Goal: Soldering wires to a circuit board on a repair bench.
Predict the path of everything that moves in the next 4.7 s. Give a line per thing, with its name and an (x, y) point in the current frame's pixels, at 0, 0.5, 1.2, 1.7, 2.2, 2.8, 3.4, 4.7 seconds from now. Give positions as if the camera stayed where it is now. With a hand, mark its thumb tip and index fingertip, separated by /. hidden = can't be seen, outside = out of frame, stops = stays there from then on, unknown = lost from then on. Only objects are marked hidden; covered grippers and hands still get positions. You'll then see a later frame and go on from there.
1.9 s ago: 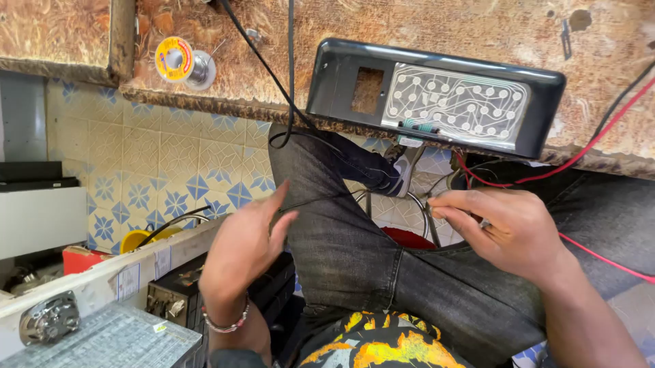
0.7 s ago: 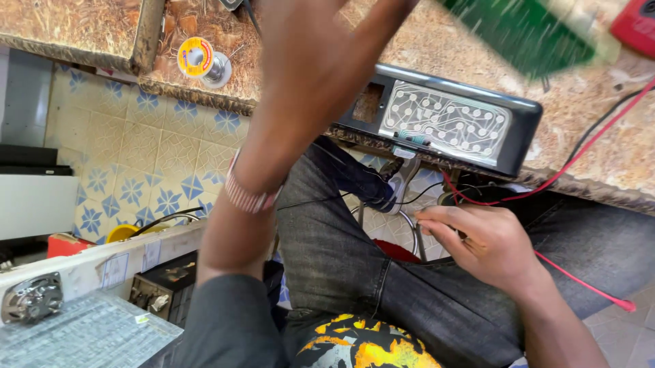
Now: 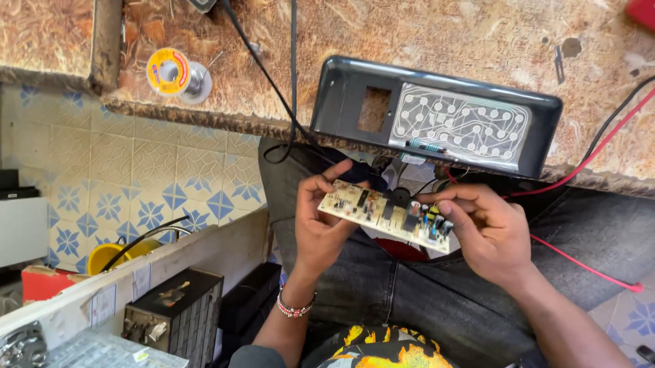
green and cream circuit board: (387, 217) (384, 216) (379, 223) (371, 214) (361, 215) (369, 212) (370, 216) (375, 201)
left hand: (361, 211)/(331, 191) (363, 227)/(363, 184) (366, 239)/(367, 190) (359, 229)/(358, 207) (347, 227)/(375, 189) (364, 231)/(380, 177) (370, 246)/(387, 180) (389, 206)/(399, 178)
right hand: (444, 203)/(438, 197) (442, 206)/(439, 197) (447, 207)/(441, 198) (445, 205)/(441, 194) (446, 209)/(441, 200) (449, 214)/(445, 202) (457, 205)/(454, 197) (453, 209)/(450, 199)

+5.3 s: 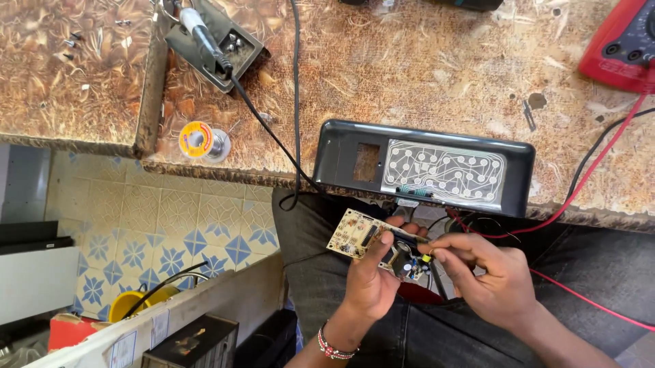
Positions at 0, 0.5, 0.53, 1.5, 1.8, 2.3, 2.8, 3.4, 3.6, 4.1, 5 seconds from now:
left hand: (390, 235)/(401, 222) (391, 242)/(399, 229) (392, 243)/(399, 230) (399, 248)/(415, 242) (401, 250)/(415, 238) (396, 251)/(416, 242) (404, 251)/(416, 240) (396, 246)/(411, 240) (396, 247)/(411, 240) (394, 245)/(413, 242) (397, 244)/(415, 233)
right hand: (440, 254)/(433, 245) (440, 247)/(435, 241) (440, 248)/(435, 240) (444, 247)/(437, 242) (443, 248)/(436, 241) (443, 251)/(435, 244) (444, 250)/(437, 244) (442, 251)/(438, 245) (443, 250)/(438, 245) (444, 250)/(438, 245) (454, 253)/(448, 245)

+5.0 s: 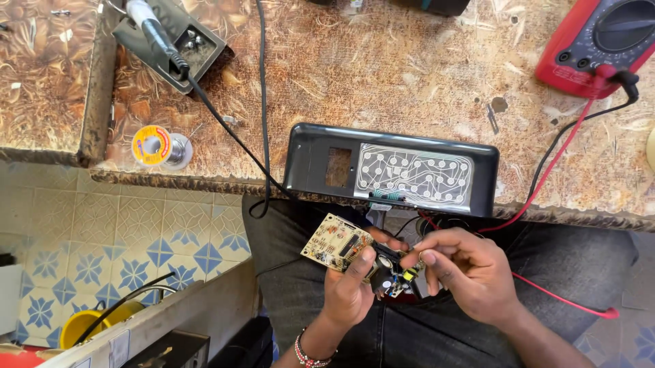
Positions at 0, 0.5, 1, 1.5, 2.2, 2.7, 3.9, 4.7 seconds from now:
thin copper wire: (422, 252) (419, 256) (432, 236) (436, 233) (434, 251) (431, 267) (427, 261) (427, 254)
left hand: (370, 251)/(388, 239) (372, 256)/(387, 242) (377, 265)/(397, 218) (374, 259)/(395, 211) (377, 261)/(397, 221) (376, 264)/(396, 234) (375, 260)/(387, 246) (382, 257)/(386, 240)
right hand: (426, 258)/(419, 250) (425, 260)/(418, 253) (440, 254)/(434, 247) (445, 255)/(439, 244) (438, 269)/(429, 262) (435, 282)/(425, 274) (432, 278)/(425, 269) (430, 264)/(421, 260)

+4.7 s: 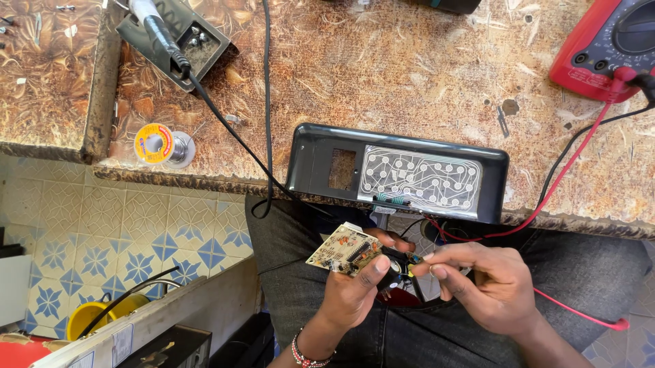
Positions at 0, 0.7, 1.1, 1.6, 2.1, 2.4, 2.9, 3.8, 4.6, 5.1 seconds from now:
green and cream circuit board: (363, 256) (364, 251) (367, 250) (368, 248) (361, 239) (361, 237) (363, 236) (369, 253) (364, 234) (359, 274)
thin copper wire: (432, 258) (433, 246) (429, 248) (429, 248) (427, 247) (429, 242) (430, 243) (428, 243) (428, 241) (430, 279)
left hand: (385, 260)/(389, 242) (378, 254)/(387, 240) (373, 262)/(388, 244) (375, 251)/(380, 230) (367, 246)/(369, 215) (370, 244)/(369, 231) (372, 242)/(369, 222) (368, 264)/(366, 248) (367, 250)/(364, 260) (369, 299)/(355, 252)
right hand: (434, 268)/(425, 263) (436, 262)/(432, 252) (432, 263)/(427, 254) (431, 259)/(427, 250) (430, 258)/(427, 252) (429, 258)/(427, 252) (431, 258)/(427, 252) (425, 257)/(422, 251) (428, 258)/(424, 253) (435, 273)/(426, 264)

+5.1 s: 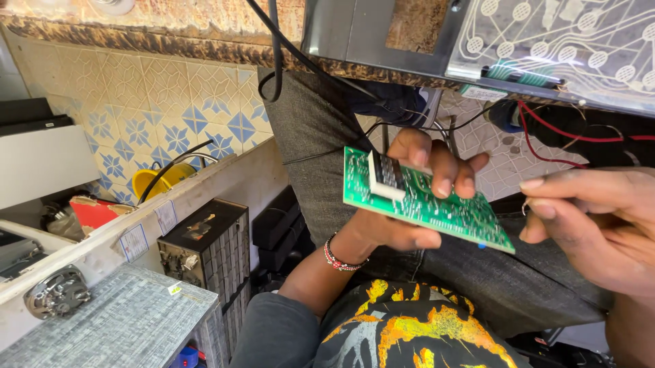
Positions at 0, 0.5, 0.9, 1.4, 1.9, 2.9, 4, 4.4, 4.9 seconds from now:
green and cream circuit board: (425, 201) (404, 247) (409, 245) (428, 195) (431, 173) (424, 169) (436, 177) (436, 182) (440, 205)
thin copper wire: (526, 204) (534, 213) (536, 216) (512, 217) (516, 202) (520, 214) (548, 177) (548, 176) (566, 176)
left hand: (435, 237)/(421, 168) (363, 226)/(425, 190) (410, 254)/(424, 187) (428, 222)/(433, 144) (435, 180)/(416, 138) (430, 194)/(411, 106) (443, 211)/(444, 129) (442, 217)/(441, 140) (391, 216)/(437, 176)
right hand: (539, 198)/(525, 182) (553, 209)/(535, 189) (555, 214)/(535, 192) (526, 213)/(512, 196) (529, 194)/(518, 179) (536, 208)/(516, 190) (542, 223)/(512, 215) (539, 225)/(513, 216) (535, 269)/(508, 255)

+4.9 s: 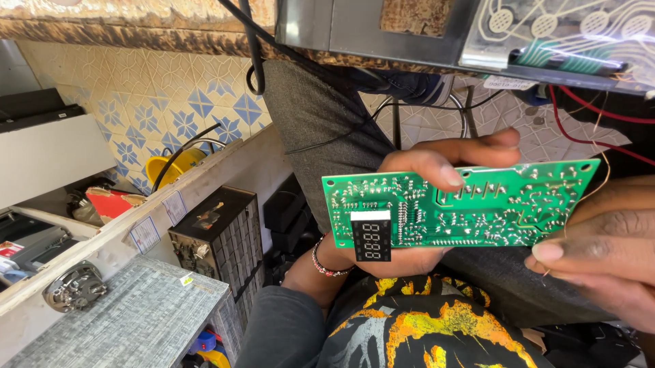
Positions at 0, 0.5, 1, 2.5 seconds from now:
green and cream circuit board: (455, 208) (461, 223) (463, 230) (458, 206)
left hand: (396, 235)/(451, 187) (336, 239)/(452, 229) (426, 251)/(452, 239) (483, 256)/(452, 179)
right hand: (563, 274)/(532, 257) (552, 279)/(540, 260) (550, 291)/(534, 259) (586, 242)/(574, 213)

